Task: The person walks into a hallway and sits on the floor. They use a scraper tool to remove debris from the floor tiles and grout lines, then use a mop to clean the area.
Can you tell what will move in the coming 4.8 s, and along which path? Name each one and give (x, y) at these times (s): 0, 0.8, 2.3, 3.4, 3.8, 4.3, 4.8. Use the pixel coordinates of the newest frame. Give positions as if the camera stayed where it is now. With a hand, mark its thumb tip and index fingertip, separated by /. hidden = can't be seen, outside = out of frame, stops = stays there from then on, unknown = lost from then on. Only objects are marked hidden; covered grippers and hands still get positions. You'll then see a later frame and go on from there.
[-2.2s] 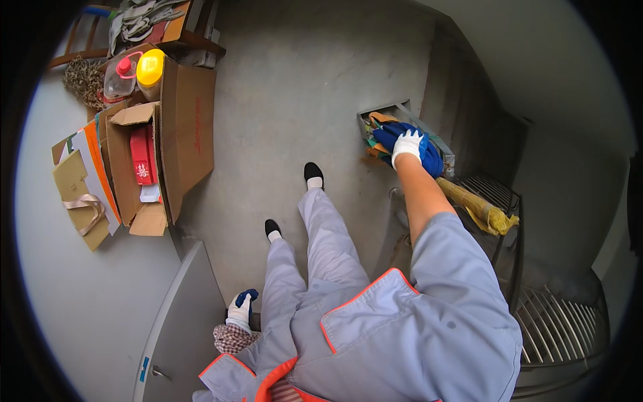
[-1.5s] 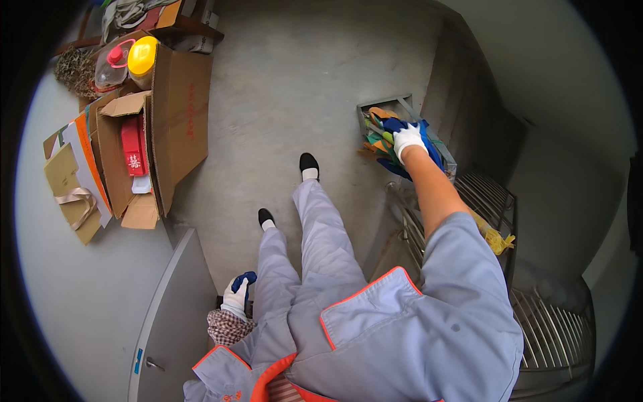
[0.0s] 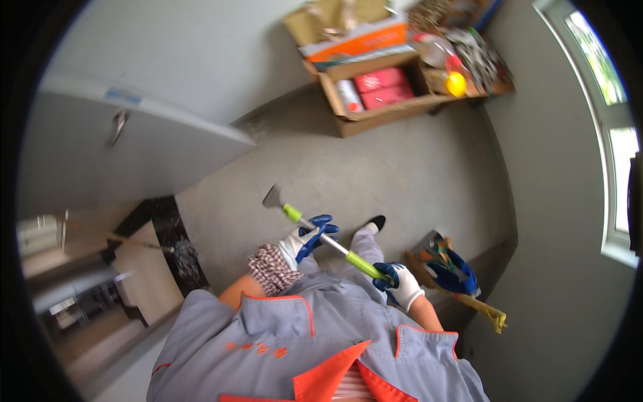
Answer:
floor scraper with green and metal handle: (330, 242) (281, 209) (170, 303) (145, 289) (139, 291) (135, 288) (141, 274)
gray rag mop with bamboo handle: (181, 253) (181, 253) (187, 256) (139, 220) (143, 216) (160, 215) (160, 215)
left hand: (320, 226)/(330, 221) (278, 225)/(283, 218) (164, 290)/(166, 285) (140, 281)/(141, 276) (134, 281)/(137, 278) (135, 286)/(136, 279) (140, 273)/(143, 263)
right hand: (376, 283)/(376, 268) (331, 187)/(328, 181) (126, 182)/(133, 175) (80, 173)/(85, 172) (82, 183)/(92, 175) (119, 216)/(121, 211) (146, 253)/(144, 250)

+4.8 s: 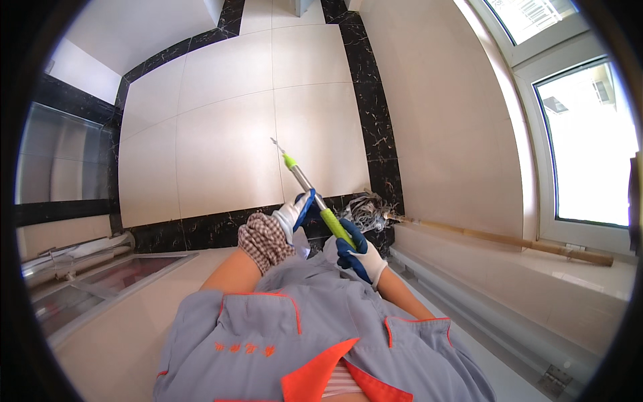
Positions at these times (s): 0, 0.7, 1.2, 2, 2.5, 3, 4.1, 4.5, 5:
floor scraper with green and metal handle: (310, 192) (372, 137) (357, 114) (357, 112) (354, 107) (354, 124) (361, 144) (361, 139) (366, 136)
left hand: (314, 189)/(325, 196) (301, 241)/(296, 237) (376, 219)/(380, 203) (348, 185)/(349, 172) (347, 183)/(349, 170) (349, 181)/(350, 168) (349, 180)/(352, 167) (350, 178)/(352, 166) (353, 174)/(353, 162)
right hand: (341, 242)/(345, 220) (375, 151)/(374, 144) (362, 130)/(363, 121) (357, 124)/(360, 117) (354, 119)/(358, 117) (356, 140)/(360, 134) (360, 162)/(366, 155) (359, 156)/(365, 152) (364, 152)/(368, 147)

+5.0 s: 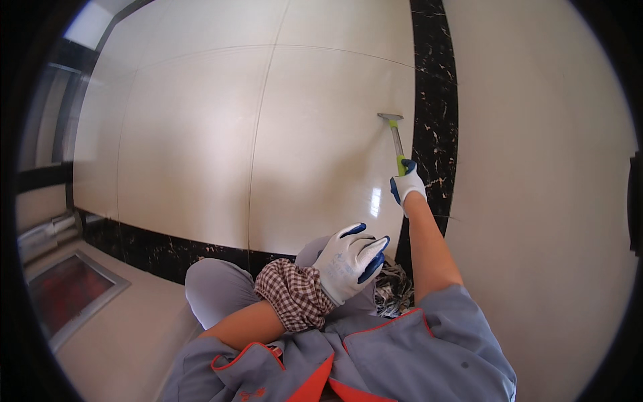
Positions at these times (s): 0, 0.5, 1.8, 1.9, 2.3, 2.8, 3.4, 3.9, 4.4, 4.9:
floor scraper with green and metal handle: (399, 147) (344, 128) (346, 186) (346, 196) (332, 189) (322, 184) (356, 193) (319, 188) (343, 233) (345, 214)
left hand: (373, 261)/(381, 241) (330, 240)/(327, 216) (323, 236)/(318, 212) (320, 234)/(314, 211) (319, 233)/(313, 211) (322, 234)/(316, 210) (320, 233)/(315, 209) (324, 236)/(318, 211) (319, 238)/(313, 212) (323, 235)/(318, 210)
right hand: (389, 174)/(397, 165) (356, 152)/(357, 142) (366, 214)/(364, 198) (364, 226)/(362, 208) (360, 218)/(358, 205) (349, 211)/(351, 205) (378, 221)/(374, 205) (346, 218)/(340, 202) (365, 266)/(361, 248) (363, 253)/(362, 236)

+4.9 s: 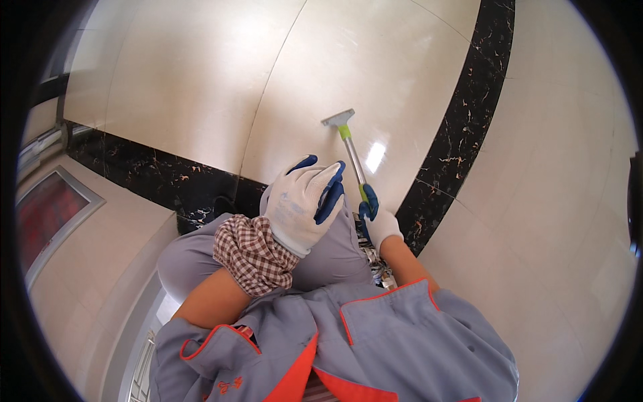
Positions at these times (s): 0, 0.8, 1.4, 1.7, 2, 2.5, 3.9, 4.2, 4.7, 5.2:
floor scraper with green and metal handle: (356, 164) (244, 145) (256, 159) (256, 165) (234, 149) (246, 165) (218, 134) (188, 120) (184, 121) (190, 155)
left hand: (333, 193)/(337, 164) (332, 221)/(330, 193) (303, 230)/(299, 190) (294, 224)/(279, 186) (301, 232)/(293, 187) (305, 236)/(293, 195) (302, 220)/(289, 187) (281, 215)/(260, 179) (268, 212)/(237, 175) (266, 215)/(243, 178)
right hand: (362, 211)/(366, 192) (261, 167)/(267, 174) (270, 171)/(278, 181) (264, 176)/(271, 189) (251, 168)/(256, 178) (257, 181)/(260, 186) (229, 150)/(234, 159) (196, 126)/(203, 137) (195, 134)/(203, 143) (197, 158)/(206, 167)

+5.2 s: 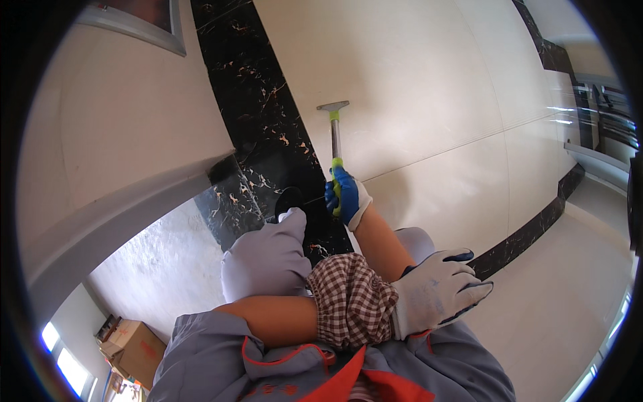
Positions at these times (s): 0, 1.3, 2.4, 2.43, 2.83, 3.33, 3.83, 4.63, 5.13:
floor scraper with green and metal handle: (336, 146) (350, 222) (341, 192) (343, 196) (348, 240) (348, 238) (365, 224) (366, 228) (415, 252)
left hand: (469, 303)/(488, 285) (475, 312)/(499, 295) (464, 308)/(486, 297) (465, 309)/(486, 297) (467, 325)/(485, 311) (451, 318)/(472, 305) (456, 317)/(474, 309) (427, 337)/(444, 331) (346, 377)/(364, 384)
right hand: (340, 157)/(337, 170) (348, 229)/(343, 236) (346, 212)/(340, 218) (346, 212)/(341, 218) (337, 255)/(331, 258) (345, 245)/(339, 247) (353, 244)/(346, 245) (376, 242)/(363, 240) (403, 285)/(396, 285)

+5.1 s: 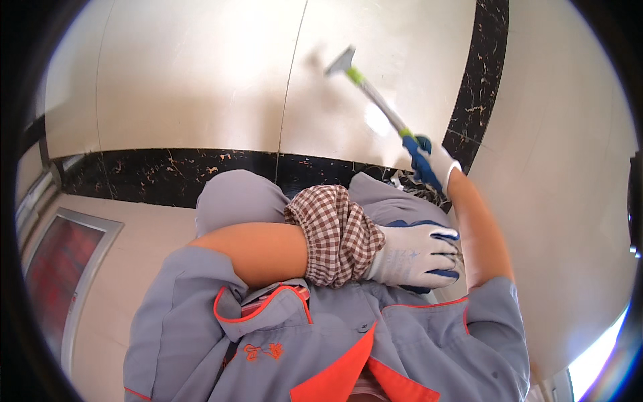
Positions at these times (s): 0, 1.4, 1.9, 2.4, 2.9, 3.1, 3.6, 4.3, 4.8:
floor scraper with green and metal handle: (382, 106) (358, 186) (354, 187) (369, 198) (355, 192) (371, 181) (371, 174) (407, 181) (376, 207)
left hand: (428, 285)/(450, 278) (421, 300)/(439, 293) (417, 297)/(435, 291) (416, 298)/(437, 290) (418, 298)/(439, 290) (418, 296)/(440, 288) (421, 295)/(440, 288) (416, 309)/(437, 300) (405, 320)/(419, 315)
right hand: (405, 142)/(404, 147) (384, 211)/(387, 208) (383, 211)/(384, 210) (394, 221)/(395, 221) (383, 216)/(385, 216) (394, 208)/(397, 207) (398, 204)/(400, 202) (415, 230)/(424, 217) (377, 248)/(383, 232)

